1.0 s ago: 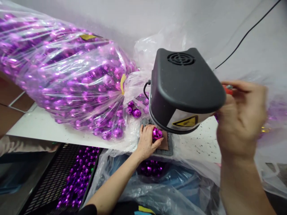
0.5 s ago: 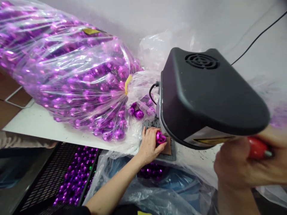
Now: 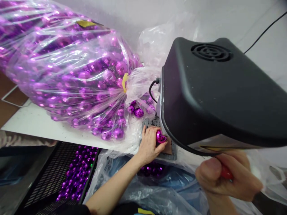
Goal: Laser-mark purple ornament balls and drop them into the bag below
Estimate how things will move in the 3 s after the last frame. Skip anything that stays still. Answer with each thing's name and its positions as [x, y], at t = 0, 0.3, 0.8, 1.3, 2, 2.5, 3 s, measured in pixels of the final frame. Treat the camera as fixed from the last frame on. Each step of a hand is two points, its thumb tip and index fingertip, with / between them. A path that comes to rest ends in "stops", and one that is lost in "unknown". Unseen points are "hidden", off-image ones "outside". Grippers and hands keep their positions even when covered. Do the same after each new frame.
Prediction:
shiny purple ornament ball: [139, 112] [139, 112] [139, 112] [137, 110] [148, 132] [155, 135] [159, 138]
machine lever with red handle: [224, 171] [217, 170] [234, 166] [260, 161] [271, 97] hidden hidden
left hand: [165, 143]/[162, 131] [166, 142]/[163, 131] [163, 146]/[161, 134] [142, 114]/[140, 108] [148, 129]/[150, 127] [159, 139]/[158, 131] [165, 142]/[163, 132]

